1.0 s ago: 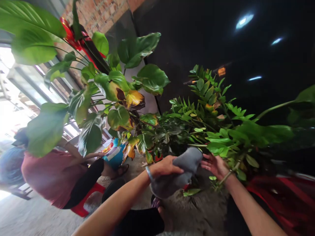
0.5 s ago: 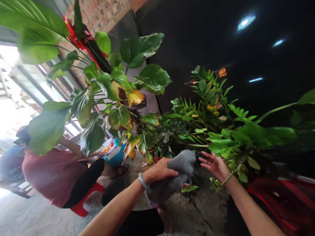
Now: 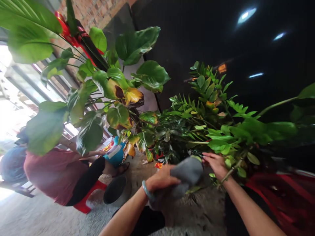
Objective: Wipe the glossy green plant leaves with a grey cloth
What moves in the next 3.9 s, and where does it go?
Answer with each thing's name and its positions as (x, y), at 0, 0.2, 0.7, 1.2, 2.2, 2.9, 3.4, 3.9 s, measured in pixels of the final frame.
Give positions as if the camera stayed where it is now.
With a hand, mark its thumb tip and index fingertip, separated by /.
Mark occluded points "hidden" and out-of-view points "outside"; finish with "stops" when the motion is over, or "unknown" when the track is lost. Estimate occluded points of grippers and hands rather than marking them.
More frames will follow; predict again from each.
grey cloth: (180, 179) (175, 176) (180, 195) (180, 191) (165, 151) (157, 160) (151, 173) (162, 213)
left hand: (177, 180)/(180, 175) (172, 179)/(175, 174) (176, 198)/(179, 190) (183, 189)/(181, 185) (168, 151)/(166, 150) (160, 160)/(159, 160) (148, 173)/(147, 169) (163, 196)/(163, 197)
right hand: (199, 157)/(202, 155) (201, 158)/(203, 156) (200, 167)/(199, 165) (198, 162)/(202, 166) (195, 162)/(196, 164) (192, 163)/(194, 166) (193, 166)/(198, 169) (194, 165)/(198, 167)

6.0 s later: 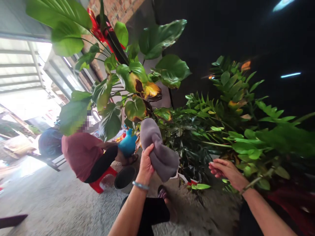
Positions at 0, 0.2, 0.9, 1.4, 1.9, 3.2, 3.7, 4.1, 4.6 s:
grey cloth: (158, 149) (180, 178) (186, 195) (187, 177) (193, 153) (192, 192) (186, 177) (167, 152) (155, 145)
left hand: (157, 145)/(155, 146) (178, 166)/(174, 166) (187, 189)/(188, 184) (192, 179)/(188, 174) (196, 151)/(193, 148) (190, 198)/(189, 191) (187, 184)/(183, 181) (171, 151)/(167, 151) (156, 141)/(153, 139)

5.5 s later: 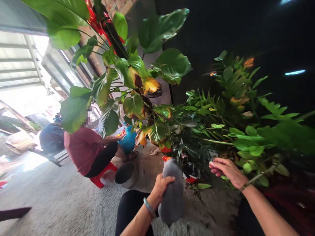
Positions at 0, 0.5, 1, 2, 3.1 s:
grey cloth: (172, 191) (175, 167) (169, 144) (188, 143) (195, 180)
left hand: (174, 176)/(173, 177) (181, 160)/(177, 160) (173, 143)/(169, 142) (188, 145)/(187, 142) (196, 185)/(196, 179)

